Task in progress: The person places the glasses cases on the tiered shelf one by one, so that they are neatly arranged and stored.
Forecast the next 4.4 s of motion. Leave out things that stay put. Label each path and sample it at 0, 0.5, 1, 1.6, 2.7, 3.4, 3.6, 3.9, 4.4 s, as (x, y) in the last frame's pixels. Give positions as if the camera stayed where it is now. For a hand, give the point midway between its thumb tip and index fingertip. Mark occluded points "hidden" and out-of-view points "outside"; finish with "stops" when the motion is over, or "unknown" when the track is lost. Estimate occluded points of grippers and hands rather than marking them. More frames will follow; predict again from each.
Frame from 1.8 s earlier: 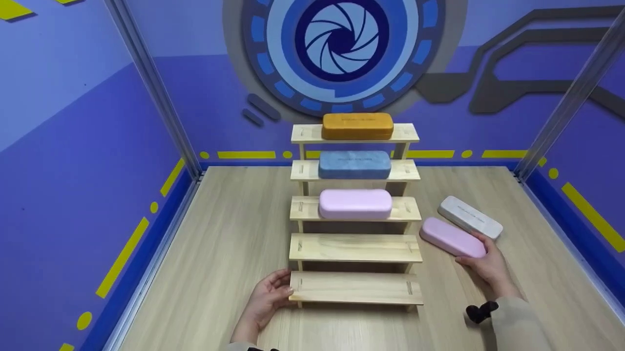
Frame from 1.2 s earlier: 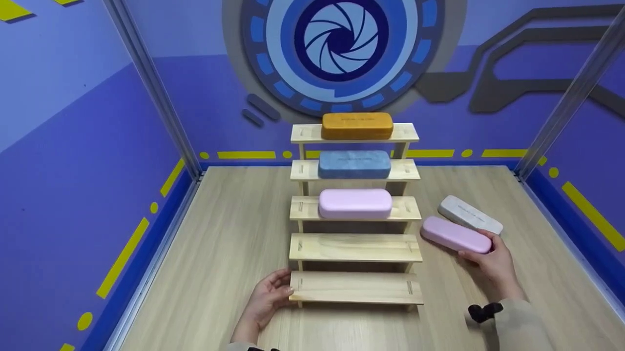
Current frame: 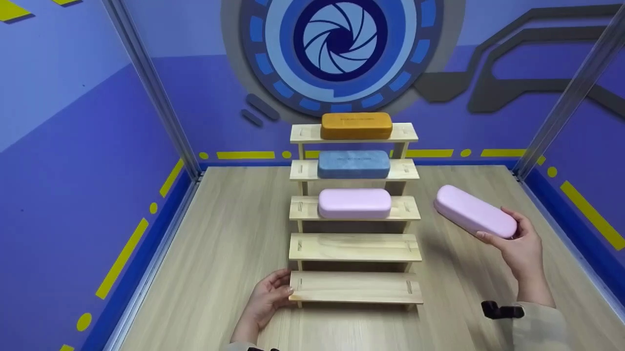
pink glasses case: (475, 212) (473, 209) (455, 215) (421, 226) (363, 242) (357, 242) stops
right hand: (492, 224) (492, 222) (476, 226) (442, 234) (381, 246) (375, 246) (375, 246) (375, 247) (382, 247)

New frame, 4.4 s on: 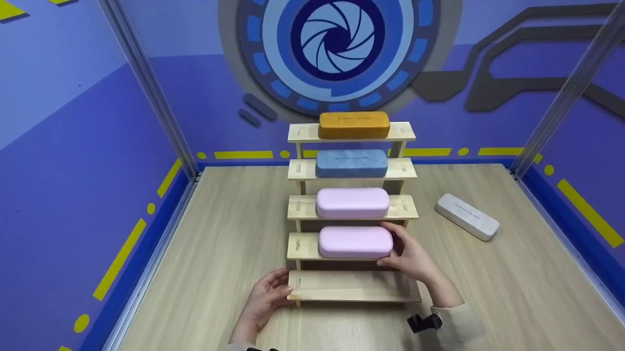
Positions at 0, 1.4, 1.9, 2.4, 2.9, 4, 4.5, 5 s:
right hand: (381, 246) (461, 229) (481, 216) (490, 216) (490, 226) (478, 225) (480, 225) (488, 227)

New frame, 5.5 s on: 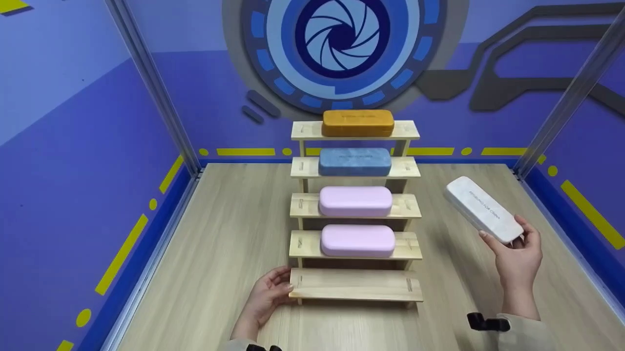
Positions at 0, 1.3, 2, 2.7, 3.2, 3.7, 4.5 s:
off-white glasses case: (483, 210) (447, 229) (396, 254) (361, 278) stops
right hand: (499, 228) (472, 246) (422, 262) (386, 281) (382, 284) stops

